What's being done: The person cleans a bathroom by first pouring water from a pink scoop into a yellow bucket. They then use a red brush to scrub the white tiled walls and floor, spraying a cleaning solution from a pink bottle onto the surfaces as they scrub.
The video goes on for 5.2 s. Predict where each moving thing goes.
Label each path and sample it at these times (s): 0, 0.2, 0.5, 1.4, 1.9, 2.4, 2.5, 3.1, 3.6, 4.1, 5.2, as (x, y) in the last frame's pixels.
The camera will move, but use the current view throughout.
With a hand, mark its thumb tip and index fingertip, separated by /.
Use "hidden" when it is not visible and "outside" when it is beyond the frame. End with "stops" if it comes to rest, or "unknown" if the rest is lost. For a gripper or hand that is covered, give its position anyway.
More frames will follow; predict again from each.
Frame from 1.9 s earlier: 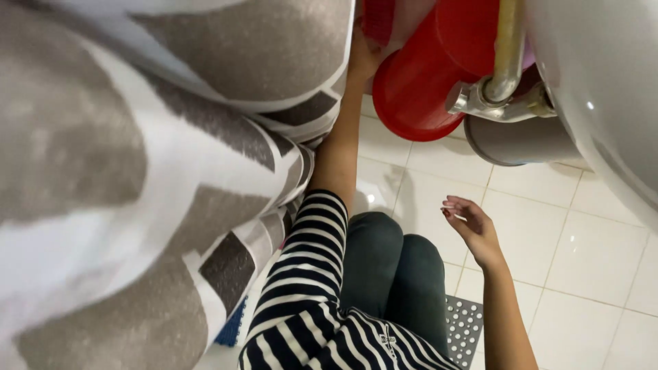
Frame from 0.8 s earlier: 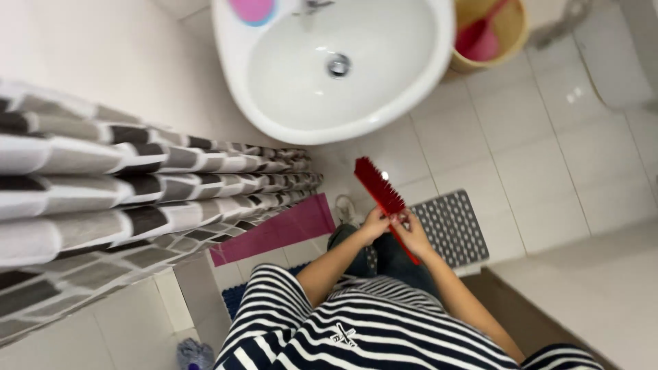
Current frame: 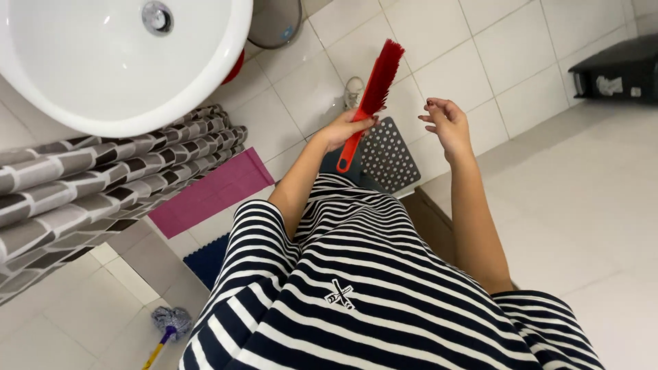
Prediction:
red hand brush: (372, 100) (369, 64) (365, 48) (375, 8) (373, 26) (379, 47) (380, 50) (373, 54) (365, 59) (367, 62) (365, 52)
pink water scoop: outside outside outside outside outside outside outside outside (357, 1) (352, 8) outside
left hand: (372, 119)/(379, 111) (374, 91)/(379, 80) (373, 64)/(375, 65) (382, 18)/(393, 13) (381, 33)/(389, 26) (384, 58)/(391, 45) (384, 63)/(391, 47) (371, 58)/(377, 48) (364, 66)/(368, 54) (367, 69)/(371, 58) (374, 62)/(375, 45)
right hand: (433, 105)/(429, 101) (445, 50)/(441, 47) outside outside outside outside outside outside outside (405, 3)/outside outside

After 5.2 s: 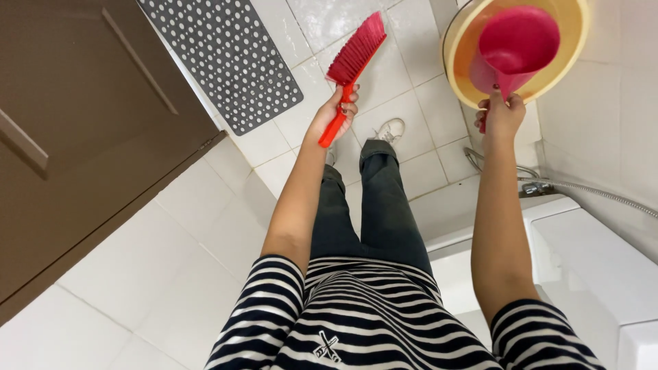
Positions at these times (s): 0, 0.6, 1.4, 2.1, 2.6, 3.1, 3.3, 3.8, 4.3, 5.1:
red hand brush: (352, 72) (369, 100) (358, 139) (307, 150) (225, 250) outside outside outside outside (375, 249)
pink water scoop: (513, 53) (487, 64) (481, 53) stops
left hand: (340, 85)/(359, 86) (365, 108)/(380, 118) (362, 146)/(366, 151) (331, 161)/(340, 161) (237, 248)/(234, 237) outside outside outside outside outside
right hand: (497, 86)/(497, 93) (505, 89)/(498, 87) (494, 108)/(487, 110) (336, 197)/(342, 187) (267, 274)/(267, 272) outside outside outside outside (378, 280)/(384, 269)

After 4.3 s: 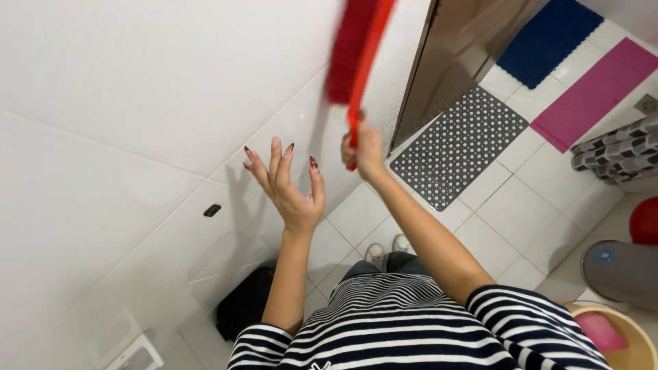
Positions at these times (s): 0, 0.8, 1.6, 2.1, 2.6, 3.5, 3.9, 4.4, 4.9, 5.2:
red hand brush: (356, 70) (587, 314) outside outside outside outside outside (617, 232) (498, 203) (482, 190)
pink spray bottle: hidden hidden hidden hidden hidden outside outside (581, 231) (381, 176) (359, 175)
left hand: (313, 164)/(290, 150) (549, 222)/(570, 198) outside unknown
right hand: (374, 110)/(360, 140) (559, 326)/(551, 329) outside outside outside outside outside (636, 267)/(611, 269) (513, 240)/(493, 247) (496, 228)/(476, 232)

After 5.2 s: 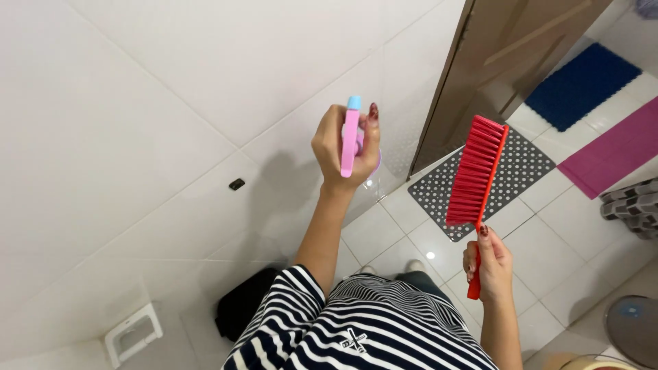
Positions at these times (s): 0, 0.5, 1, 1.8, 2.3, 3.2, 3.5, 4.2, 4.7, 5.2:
red hand brush: (477, 192) (469, 118) (390, 19) (409, 49) (394, 59) outside outside outside outside (434, 47)
pink spray bottle: (356, 144) (375, 133) (359, 114) (300, 114) (275, 109) (260, 106) (260, 102) (266, 107) (268, 104) (275, 102)
left hand: (375, 115)/(363, 122) (392, 103)/(378, 111) (377, 85)/(364, 81) (298, 92)/(309, 88) (262, 93)/(280, 90) (255, 90)/(268, 82) (255, 89)/(269, 77) (263, 90)/(272, 80) (250, 83)/(278, 81) (251, 79)/(279, 81)
right hand: (487, 229)/(469, 233) (471, 168)/(470, 150) (416, 76)/(438, 40) (397, 95)/(410, 73) (386, 102)/(402, 76) (401, 41)/outside (397, 56)/(412, 19) (409, 8)/outside (408, 52)/(430, 16) (411, 94)/(422, 76)

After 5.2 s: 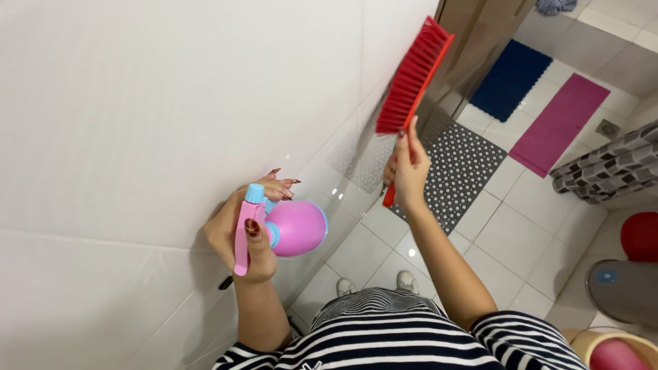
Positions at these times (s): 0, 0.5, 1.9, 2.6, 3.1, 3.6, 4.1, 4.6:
red hand brush: (411, 96) (389, 114) (437, 165) (364, 151) (373, 114) (398, 88) (408, 84) (394, 97)
pink spray bottle: (282, 228) (290, 224) (366, 206) (304, 228) (297, 222) (302, 212) (301, 217) (308, 217)
left hand: (254, 222)/(274, 192) (263, 217)/(277, 188) (384, 179)/(365, 175) (300, 220)/(298, 200) (291, 219)/(295, 201) (295, 209)/(296, 193) (298, 200)/(296, 190) (298, 200)/(297, 190)
right hand: (398, 146)/(403, 124) (384, 151)/(389, 128) (440, 201)/(443, 179) (362, 192)/(371, 164) (370, 138)/(382, 113) (398, 105)/(419, 84) (398, 110)/(416, 91) (388, 124)/(408, 100)

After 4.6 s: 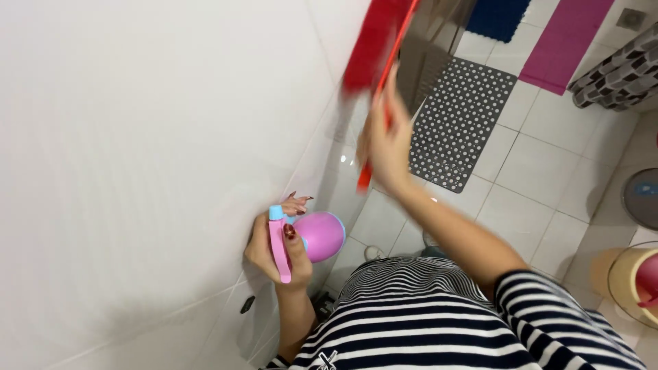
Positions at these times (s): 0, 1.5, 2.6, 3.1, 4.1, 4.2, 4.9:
red hand brush: (374, 70) (485, 17) outside outside outside outside (264, 14)
pink spray bottle: (307, 237) (390, 123) (361, 52) (353, 153) (293, 273) (289, 287) (268, 311)
left hand: (290, 226)/(290, 207) outside outside (361, 56)/(354, 71) (296, 259)/(294, 208) (294, 272)/(292, 214) (252, 294)/(257, 245)
right hand: (374, 104)/(391, 69) (484, 109)/(485, 72) outside outside outside outside (338, 97)/(332, 47)

